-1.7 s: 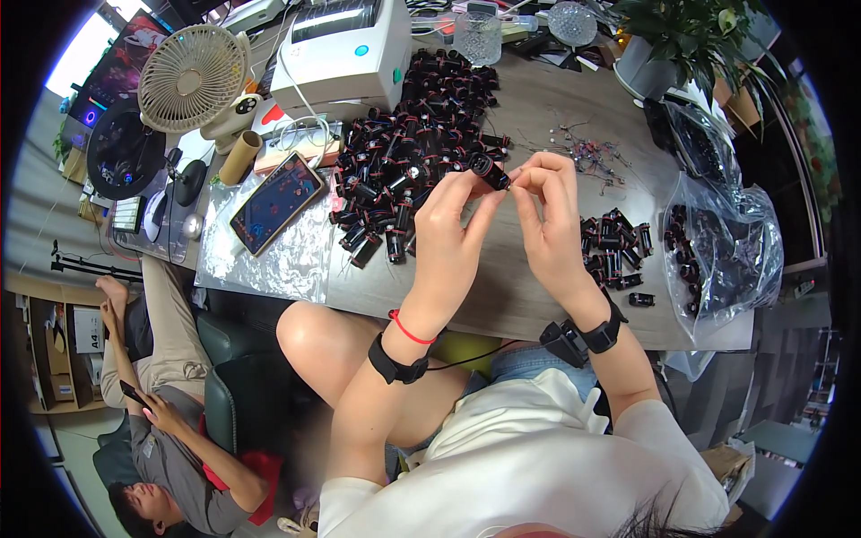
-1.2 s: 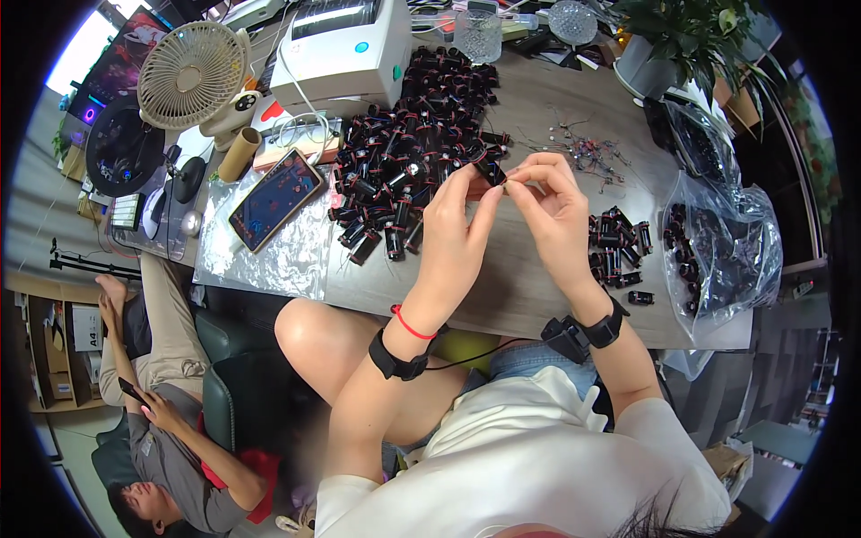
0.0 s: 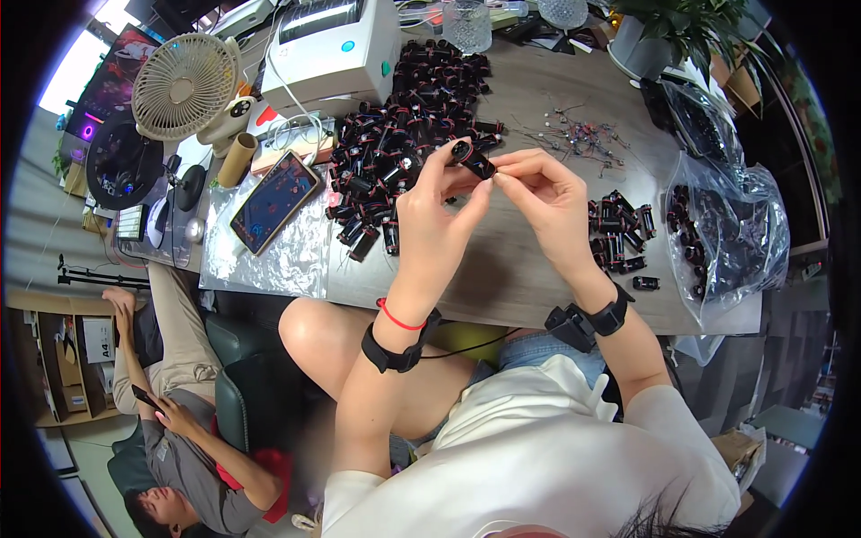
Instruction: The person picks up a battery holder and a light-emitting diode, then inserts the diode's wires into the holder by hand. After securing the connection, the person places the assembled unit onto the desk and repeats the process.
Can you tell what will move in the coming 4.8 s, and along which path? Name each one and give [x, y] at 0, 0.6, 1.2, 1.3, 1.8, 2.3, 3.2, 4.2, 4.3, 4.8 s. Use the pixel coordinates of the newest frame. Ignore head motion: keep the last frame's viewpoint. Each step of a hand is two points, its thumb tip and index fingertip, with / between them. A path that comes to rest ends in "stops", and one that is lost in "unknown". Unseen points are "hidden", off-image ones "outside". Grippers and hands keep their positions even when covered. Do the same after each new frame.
black battery holder with wired LED: [472, 160] [474, 166] [471, 173] [475, 181] [465, 184] [460, 173] [452, 179] [493, 186] [495, 185] [490, 174]
left hand: [485, 183]/[471, 155] [492, 184]/[466, 158] [493, 189]/[465, 163] [496, 192]/[467, 166] [487, 195]/[458, 167] [477, 193]/[457, 159] [469, 180]/[448, 155] [498, 192]/[505, 154] [499, 191]/[505, 153] [494, 184]/[491, 159]
right hand: [504, 180]/[500, 175] [505, 178]/[501, 173] [504, 186]/[501, 179] [506, 189]/[503, 182] [499, 191]/[498, 186] [491, 190]/[487, 184] [499, 175]/[492, 158] stops

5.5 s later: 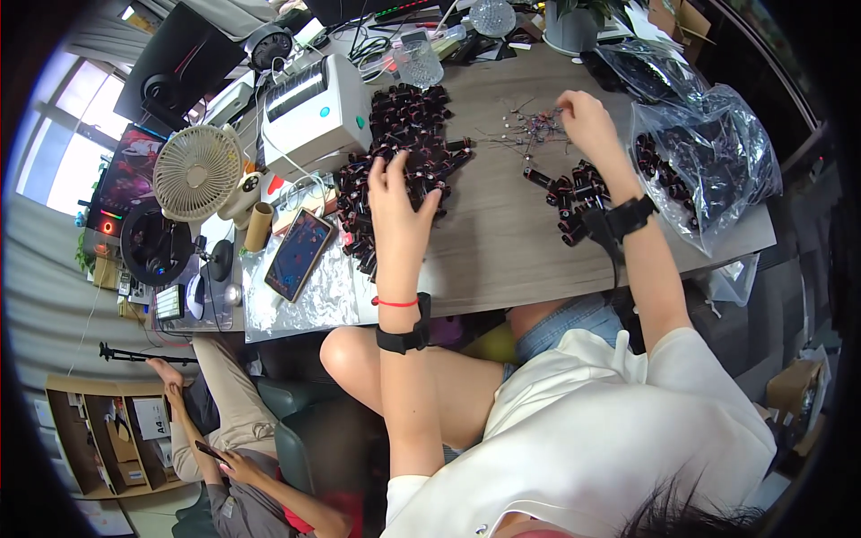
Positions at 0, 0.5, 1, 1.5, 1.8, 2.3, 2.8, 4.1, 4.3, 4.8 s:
black battery holder: [537, 178] [537, 178] [507, 183] [477, 190] [444, 178] [428, 190] [439, 193] [447, 192] [450, 193] [446, 201]
small LED with thin wires: hidden [567, 107] [571, 105] [565, 93] [545, 87] [458, 189] [466, 176] [464, 191] [473, 204] [463, 198]
left hand: [428, 186]/[403, 155] [514, 206]/[516, 181] [526, 188]/[531, 174] [483, 198]/[484, 179] [462, 183]/[456, 169] [445, 186]/[432, 173] [454, 197]/[440, 172] [466, 202]/[451, 180] [462, 207]/[452, 178] [470, 206]/[458, 194]
right hand: [561, 106]/[558, 99] [577, 107]/[576, 101] [574, 99]/[577, 94] [564, 88]/[564, 86] [547, 86]/[542, 77] [466, 185]/[461, 179] [472, 176]/[468, 164] [468, 190]/[467, 184] stops

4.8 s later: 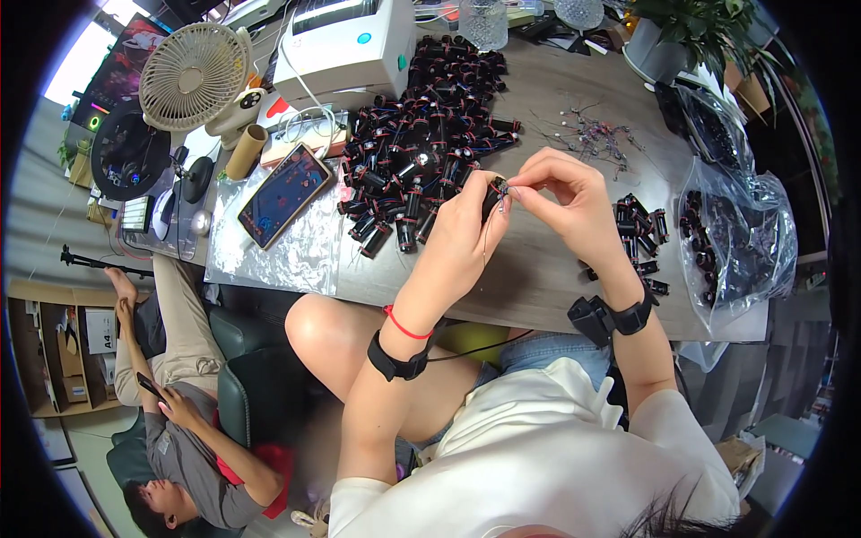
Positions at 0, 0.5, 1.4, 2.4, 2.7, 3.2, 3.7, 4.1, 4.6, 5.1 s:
black battery holder: [492, 196] [483, 195] [480, 185] [505, 184] [496, 175] [494, 174] [492, 173] [491, 179] [497, 179] [487, 174]
small LED with thin wires: [506, 194] [501, 193] [495, 192] [517, 188] [519, 173] [512, 171] [509, 172] [509, 178] [506, 181] [505, 173]
left hand: [510, 206]/[499, 186] [498, 202]/[490, 188] [487, 188]/[497, 176] [506, 193]/[512, 178] [503, 190]/[501, 169] [497, 185]/[500, 163] [487, 185]/[490, 165] [492, 191]/[491, 176] [481, 189]/[484, 183] [469, 179]/[465, 161]
right hand: [517, 193]/[514, 185] [508, 196]/[507, 188] [506, 202]/[506, 194] [528, 188]/[531, 176] [531, 183]/[527, 169] [525, 182]/[520, 171] [520, 186]/[517, 176] [508, 192]/[504, 164] stops

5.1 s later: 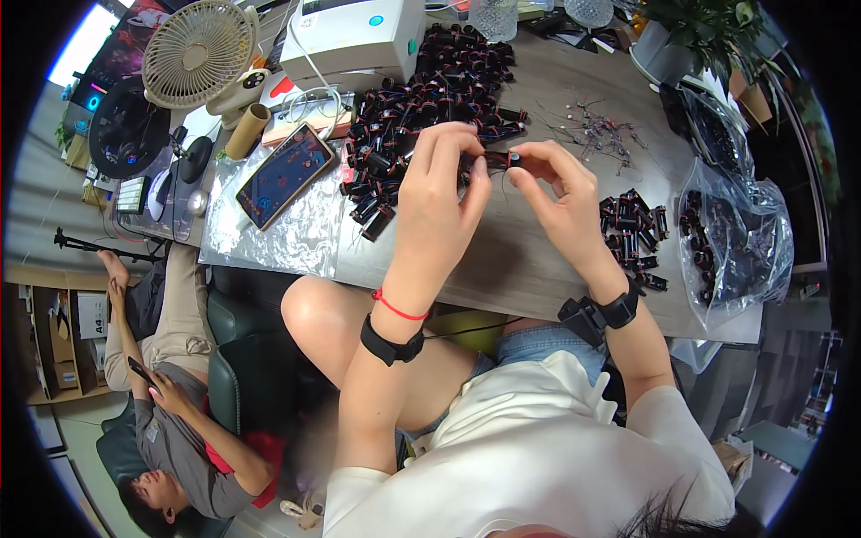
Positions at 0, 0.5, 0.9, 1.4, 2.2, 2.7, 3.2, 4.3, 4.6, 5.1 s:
black battery holder: [495, 160] [474, 152] [501, 152] [498, 153] [497, 153] [497, 153] [500, 154] [488, 149] [491, 156] [482, 173]
small LED with thin wires: [513, 160] [492, 166] [525, 154] [521, 153] [518, 152] [519, 152] [519, 153] [507, 150] [505, 159] hidden
left hand: [477, 164]/[475, 145] [487, 156]/[482, 140] [501, 166]/[498, 150] [486, 170]/[494, 156] [488, 171]/[493, 158] [488, 171]/[496, 159] [488, 173]/[496, 157] [491, 157]/[485, 154] [485, 163]/[478, 157] [468, 182]/[468, 174]
right hand: [514, 173]/[514, 152] [527, 181]/[515, 167] [556, 162]/[564, 147] [552, 158]/[543, 137] [543, 161]/[533, 144] [543, 161]/[533, 144] [539, 163]/[528, 145] [532, 163]/[531, 155] [528, 169]/[525, 160] [505, 188]/[504, 180]

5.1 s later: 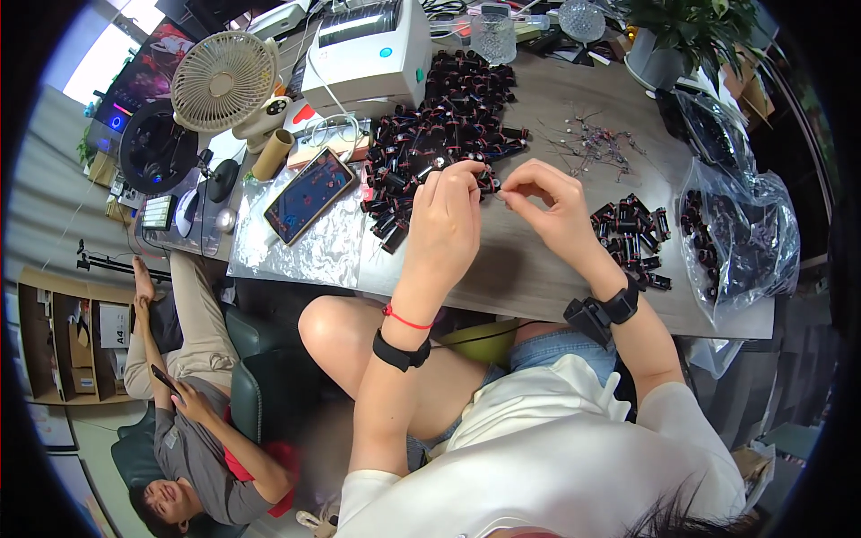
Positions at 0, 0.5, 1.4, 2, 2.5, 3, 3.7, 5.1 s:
black battery holder: [486, 183] [504, 169] [506, 182] [515, 172] [516, 178] [508, 177] [508, 172] [501, 170]
left hand: [473, 192]/[472, 185] [491, 179]/[492, 168] [485, 177]/[484, 166] [456, 162]/[461, 165] [491, 178]/[498, 148] [513, 190]/[505, 165] [506, 188]/[503, 174] [500, 189]/[502, 179]
right hand: [507, 196]/[506, 189] [505, 190]/[505, 171] [505, 192]/[506, 168] [519, 181]/[517, 162] [522, 183]/[516, 164] [521, 189]/[531, 171] [523, 174]/[525, 163] [516, 182]/[517, 171]

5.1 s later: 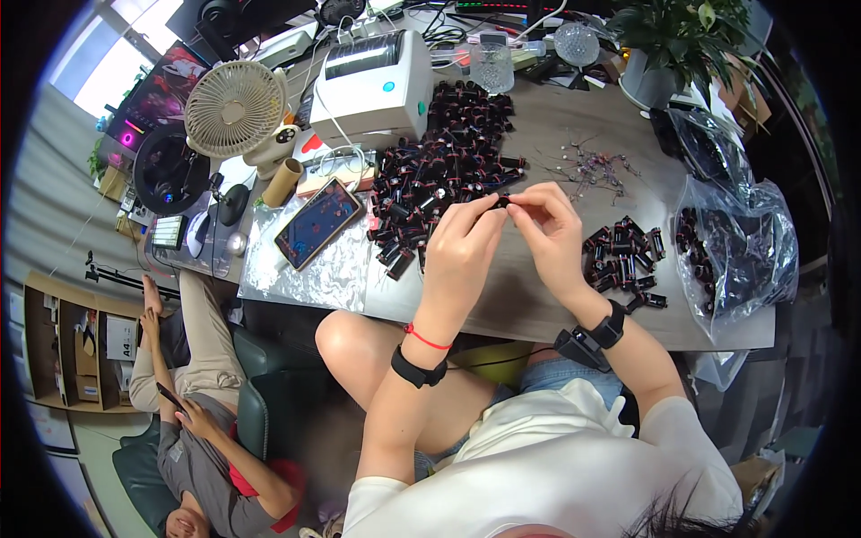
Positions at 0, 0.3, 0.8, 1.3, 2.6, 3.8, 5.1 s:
black battery holder: [498, 202] [497, 205] [498, 205] [511, 211] [522, 223] [507, 207] [511, 205]
small LED with thin wires: hidden hidden [521, 221] [522, 222] [539, 224] [519, 221] [533, 210]
left hand: [498, 220]/[498, 211] [491, 222]/[496, 214] [497, 218]/[494, 202] [508, 226]/[509, 213] [512, 237]/[515, 225] [508, 223]/[507, 210] [508, 221]/[510, 208]
right hand: [512, 213]/[513, 202] [509, 200]/[511, 197] [538, 213]/[539, 209] [543, 217]/[534, 213] [540, 235]/[542, 215] [531, 229]/[532, 224] [554, 211]/[551, 201]

